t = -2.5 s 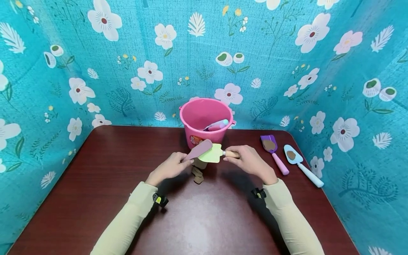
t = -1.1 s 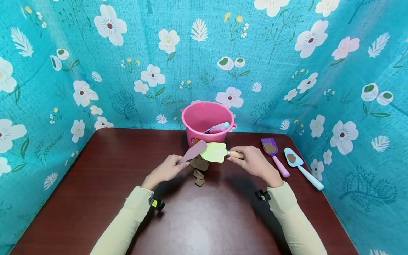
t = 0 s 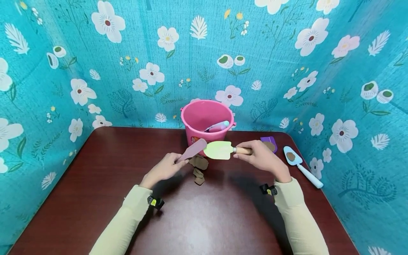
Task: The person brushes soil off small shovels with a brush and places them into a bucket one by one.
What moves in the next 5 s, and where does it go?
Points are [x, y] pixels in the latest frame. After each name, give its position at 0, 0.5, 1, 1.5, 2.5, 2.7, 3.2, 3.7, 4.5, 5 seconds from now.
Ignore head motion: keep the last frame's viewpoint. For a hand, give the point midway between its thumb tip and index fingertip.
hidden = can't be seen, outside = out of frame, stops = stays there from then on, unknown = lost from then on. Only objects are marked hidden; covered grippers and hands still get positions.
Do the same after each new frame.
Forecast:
mauve pink spatula-shaped brush: [192, 151] [190, 154] [192, 157] [194, 156] [195, 156] [196, 157] [198, 159] [197, 159] [196, 159] [201, 160]
light green trowel with wooden handle: [226, 150] [226, 136] [217, 119] [205, 120] hidden hidden hidden hidden hidden hidden
purple shovel with pink handle: [270, 145] [270, 145] [270, 145] [270, 145] [270, 145] [270, 145] [270, 145] [275, 156] [274, 153] [251, 160]
left hand: [189, 165] [186, 169] [189, 171] [192, 170] [191, 171] [193, 171] [194, 173] stops
right hand: [238, 155] [238, 140] [229, 124] [212, 121] [208, 131] [209, 126] [258, 117] [280, 165] [277, 159] [256, 163]

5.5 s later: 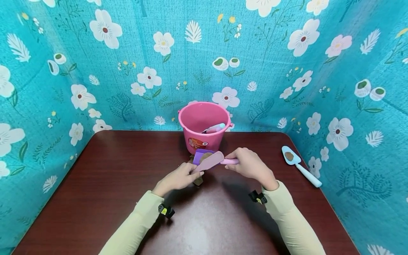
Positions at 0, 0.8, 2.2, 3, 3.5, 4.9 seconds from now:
mauve pink spatula-shaped brush: [208, 162] [196, 160] [195, 161] [206, 165] [201, 163] [196, 161]
left hand: [203, 177] [191, 173] [190, 175] [200, 179] [194, 177] [190, 174]

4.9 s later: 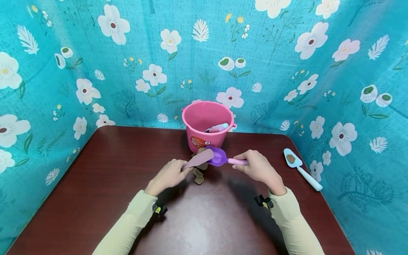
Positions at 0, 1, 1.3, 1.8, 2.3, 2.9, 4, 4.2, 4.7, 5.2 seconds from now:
mauve pink spatula-shaped brush: [198, 159] [199, 154] [209, 159] [194, 151] [210, 160] [196, 156] [197, 153] [205, 158] [199, 157] [209, 165]
left hand: [192, 172] [195, 169] [204, 173] [190, 167] [204, 175] [191, 169] [191, 169] [198, 173] [192, 171] [201, 179]

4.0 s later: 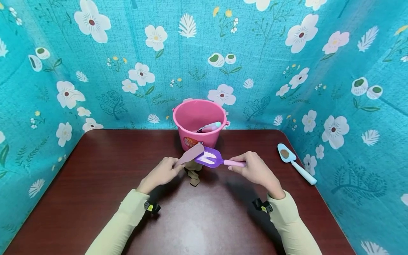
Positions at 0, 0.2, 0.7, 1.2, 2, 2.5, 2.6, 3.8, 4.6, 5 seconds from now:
mauve pink spatula-shaped brush: [190, 154] [198, 158] [192, 158] [203, 166] [198, 161] [190, 157] [197, 161] [194, 161] [183, 152] [192, 153]
left hand: [185, 170] [192, 175] [186, 173] [195, 181] [190, 177] [184, 174] [189, 177] [187, 176] [180, 169] [189, 171]
right hand: [231, 166] [227, 168] [229, 169] [226, 170] [223, 167] [227, 167] [225, 168] [225, 167] [232, 167] [229, 170]

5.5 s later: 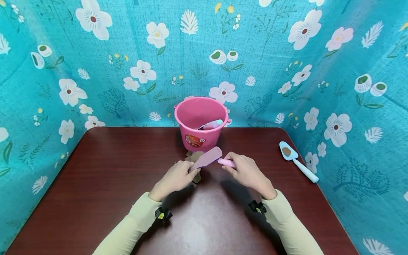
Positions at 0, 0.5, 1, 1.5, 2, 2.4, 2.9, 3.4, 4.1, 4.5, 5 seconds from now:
mauve pink spatula-shaped brush: [206, 159] [199, 157] [195, 153] [201, 155] [191, 150] [184, 147] [203, 155] [191, 151] [201, 155] [189, 151] [208, 159]
left hand: [199, 174] [193, 172] [192, 169] [197, 172] [186, 166] [183, 163] [200, 172] [189, 167] [196, 172] [186, 168] [202, 176]

